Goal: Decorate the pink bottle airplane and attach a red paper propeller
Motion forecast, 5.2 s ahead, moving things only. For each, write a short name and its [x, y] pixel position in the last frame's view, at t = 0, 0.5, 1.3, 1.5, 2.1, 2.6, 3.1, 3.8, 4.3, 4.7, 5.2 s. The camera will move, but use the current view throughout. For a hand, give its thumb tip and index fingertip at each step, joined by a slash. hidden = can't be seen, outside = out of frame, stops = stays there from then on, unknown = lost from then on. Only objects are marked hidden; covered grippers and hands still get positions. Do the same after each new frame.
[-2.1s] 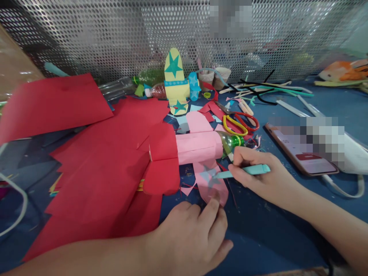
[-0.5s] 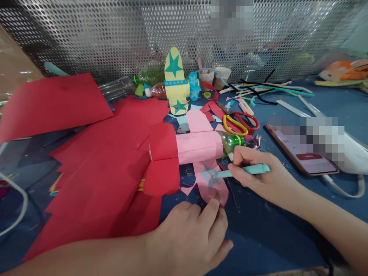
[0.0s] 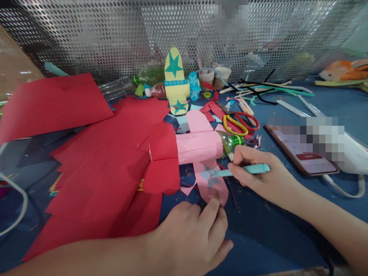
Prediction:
light blue marker pen: [240, 171] [238, 172] [236, 172] [236, 172] [234, 171] [232, 172] [232, 173] [239, 172] stops
right hand: [233, 166]/[244, 174] [230, 168]/[241, 174] [227, 168]/[239, 174] [227, 167]/[239, 175] [225, 167]/[236, 174] [223, 168]/[234, 174] [224, 168]/[236, 175] [230, 166]/[243, 175] stops

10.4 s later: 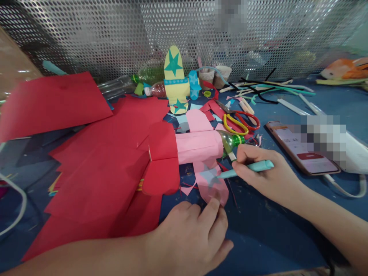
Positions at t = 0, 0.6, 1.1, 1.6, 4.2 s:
light blue marker pen: [245, 170] [280, 156] [280, 129] [281, 120] [317, 120]
right hand: [238, 165]/[250, 171] [276, 131]/[288, 154] [287, 115]/[289, 129] [281, 113]/[286, 122] [321, 106]/[326, 117]

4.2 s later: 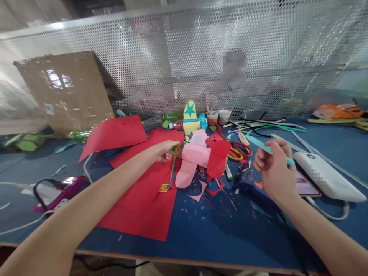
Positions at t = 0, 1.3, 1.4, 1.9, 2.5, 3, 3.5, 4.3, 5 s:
light blue marker pen: [267, 150] [226, 194] [223, 195] [217, 193] [219, 193] [226, 192] [221, 203] [218, 192] [227, 196]
right hand: [268, 142]/[271, 148] [218, 189]/[222, 194] [217, 191]/[220, 194] [211, 192]/[217, 197] [212, 190]/[219, 197] [220, 188]/[225, 195] [214, 198]/[223, 206] [213, 190]/[219, 196] [222, 191]/[228, 198]

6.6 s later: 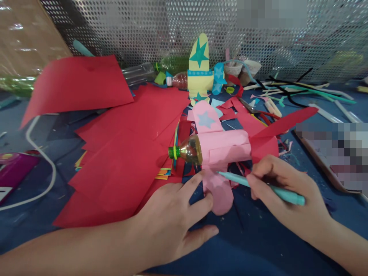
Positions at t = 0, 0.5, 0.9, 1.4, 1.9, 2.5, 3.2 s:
light blue marker pen: [262, 187] [252, 186] [251, 187] [251, 188] [254, 187] [253, 188] [262, 196]
right hand: [247, 177]/[257, 188] [242, 180]/[252, 189] [240, 180]/[252, 189] [239, 179]/[252, 190] [242, 178]/[254, 189] [242, 180]/[253, 191] [252, 186]/[255, 197]

